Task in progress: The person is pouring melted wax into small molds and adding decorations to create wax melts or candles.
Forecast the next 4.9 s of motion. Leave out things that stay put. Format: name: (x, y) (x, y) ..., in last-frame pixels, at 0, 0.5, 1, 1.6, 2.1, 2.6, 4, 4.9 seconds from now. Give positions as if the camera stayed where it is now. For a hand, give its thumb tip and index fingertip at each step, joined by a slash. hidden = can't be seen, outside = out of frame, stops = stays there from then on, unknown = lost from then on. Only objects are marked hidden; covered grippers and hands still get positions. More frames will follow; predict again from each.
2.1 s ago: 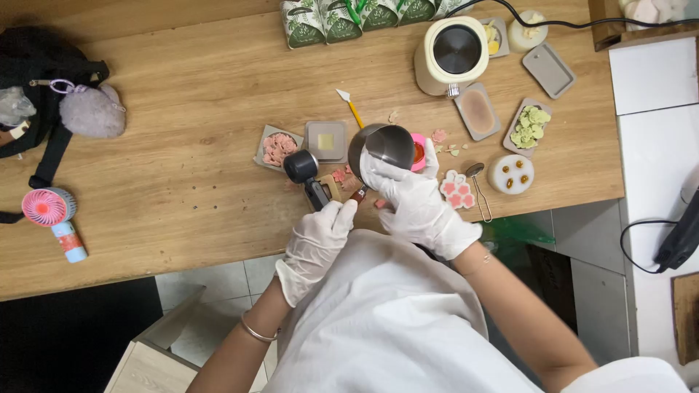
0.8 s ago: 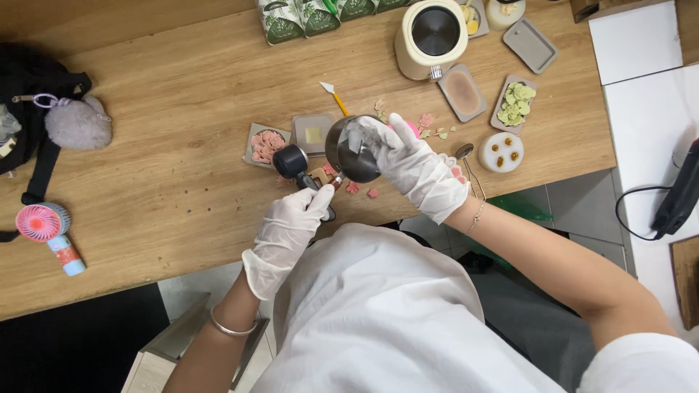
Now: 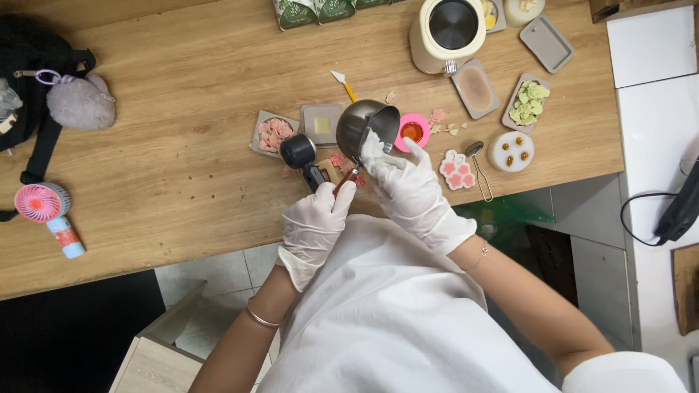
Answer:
steel saucepan with wooden handle: (366, 132) (353, 135) (366, 176) (374, 169) (380, 166) (374, 160) (487, 160) (475, 165)
crumpled white tissue: (372, 146) (404, 115) (378, 142) (357, 187) (361, 183) (367, 171) hidden hidden
left hand: (341, 197)/(348, 184) (331, 187)/(326, 203) (332, 210)/(322, 238) (334, 215)/(325, 226) (341, 219)/(338, 236) (351, 216)/(344, 230) (462, 226)/(471, 215) (465, 231)/(466, 221)
right hand: (376, 185)/(367, 169) (401, 144)/(399, 140) (385, 151)/(377, 139) (374, 209)/(356, 193) (369, 198)/(357, 181) (368, 185)/(358, 179) (485, 156)/(484, 147) (452, 161)/(451, 156)

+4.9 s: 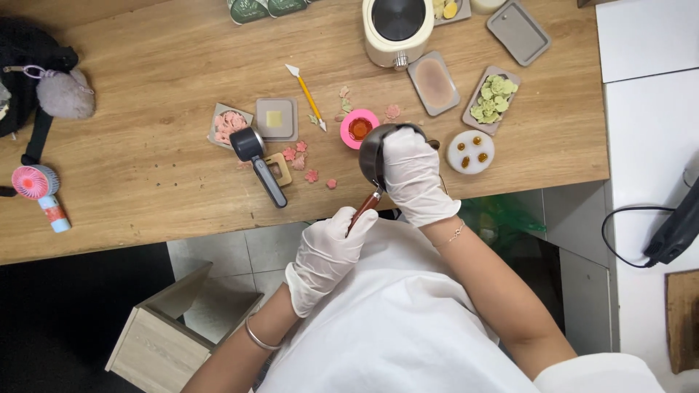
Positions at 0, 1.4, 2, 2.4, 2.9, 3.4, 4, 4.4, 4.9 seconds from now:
steel saucepan with wooden handle: (384, 156) (442, 150) (433, 158) (423, 153) (389, 147) (307, 98) (339, 28) outside outside
crumpled white tissue: hidden (454, 140) (433, 161) (420, 174) (403, 190) (471, 188) (497, 137) (559, 90) (559, 90)
left hand: (365, 225)/(371, 215) (413, 229)/(409, 221) (401, 209)/(371, 215) (402, 208)/(380, 221) (386, 202)/(359, 208) (334, 162)/(332, 179) (346, 119)/(341, 135) (392, 57)/(389, 75) (394, 73)/(373, 71)
right hand: (394, 151)/(394, 145) (446, 142)/(446, 144) (432, 173)/(433, 169) (422, 151)/(423, 142) (410, 191)/(407, 189) (498, 187)/(500, 186) (521, 150)/(519, 146) (522, 118)/(524, 106) (400, 149)/(405, 132)

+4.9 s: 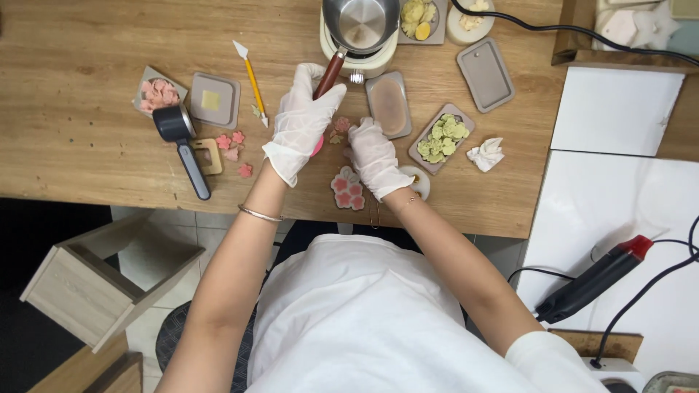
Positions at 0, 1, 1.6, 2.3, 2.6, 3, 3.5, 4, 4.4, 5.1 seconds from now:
steel saucepan with wooden handle: (359, 22) (380, 17) stops
pale green wax leaf piece: (324, 143) (324, 143) (324, 143) (324, 143) (324, 143) (324, 143) (347, 133) (367, 124) hidden hidden
bunch of green and pink wax scraps: (280, 108) (280, 108) (280, 108) (280, 108) (280, 108) (280, 108) (280, 108) (280, 108) (280, 108) (316, 102)
left hand: (342, 87)/(323, 76) (345, 192)/(334, 185) (332, 185)/(318, 180) (324, 186)/(309, 184) (321, 188)/(306, 185) (314, 183)/(299, 183) (310, 185)/(295, 183) (299, 162)/(287, 163) (313, 76)/(304, 66) (335, 106)/(332, 99)
right hand: (348, 153)/(355, 138) (369, 148)/(365, 132) (414, 45)/(417, 25) (377, 131)/(383, 123) (385, 81)/(389, 83) (384, 89)/(391, 92) (368, 124)/(377, 117) (382, 132)/(378, 123) (407, 32)/outside (421, 144)/(426, 129)

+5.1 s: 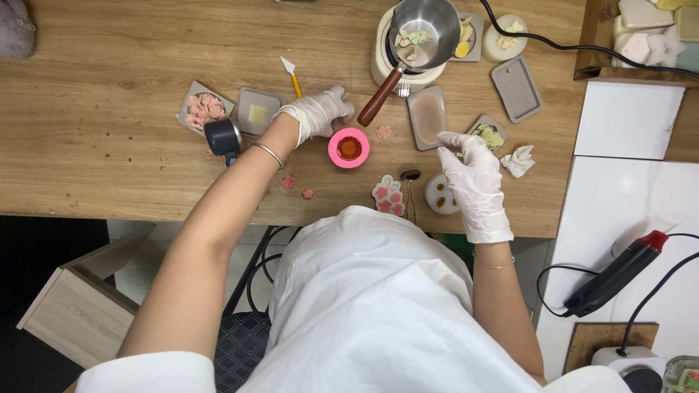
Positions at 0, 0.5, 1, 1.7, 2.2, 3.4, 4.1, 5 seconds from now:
bunch of green and pink wax scraps: (343, 114) (339, 117) (332, 114) (416, 21) (420, 40) stops
small green wax leaf: (294, 120) (294, 120) (294, 120) (294, 120) (294, 120) (294, 120) (294, 113) (307, 82)
left hand: (346, 119)/(342, 112) (325, 133)/(329, 124) (324, 125)/(329, 120) outside/(414, 7) (317, 131)/(331, 120) (405, 11)/(400, 0) (282, 116)/(281, 107) (309, 86)/(299, 78)
right hand: (442, 150)/(444, 136) (444, 164)/(443, 151) (453, 165)/(454, 154) (456, 184)/(458, 171) (452, 187)/(455, 175) (444, 189)/(445, 176) (438, 185)/(439, 173) (435, 196)/(438, 185)

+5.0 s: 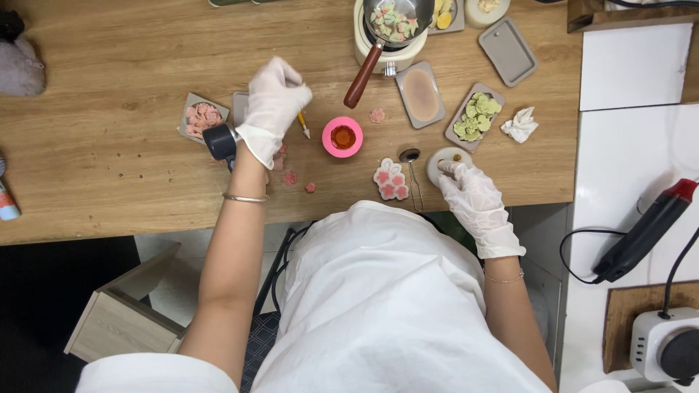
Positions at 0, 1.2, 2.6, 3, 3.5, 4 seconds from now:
right hand: (443, 178)/(444, 168) (445, 191)/(449, 183) stops

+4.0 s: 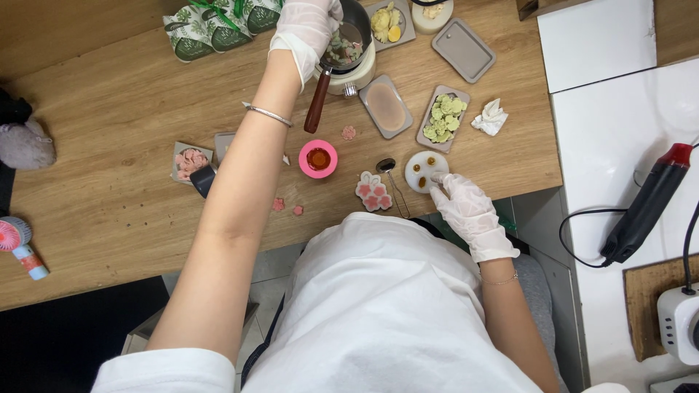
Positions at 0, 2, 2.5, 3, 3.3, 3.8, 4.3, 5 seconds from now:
left hand: (334, 23)/(338, 15) (333, 16)/(335, 11) (338, 24)/(338, 24) (323, 29)/(330, 26) (334, 25)/(335, 18) (341, 31)/(327, 34) (300, 43)/(314, 50) (276, 130)/(286, 137)
right hand: (434, 191)/(435, 179) (433, 189)/(435, 180) (433, 188)/(434, 179) (433, 189)/(435, 180) (430, 192)/(432, 184) (416, 206)/(419, 194) (398, 211)/(409, 203) (404, 212)/(413, 210)

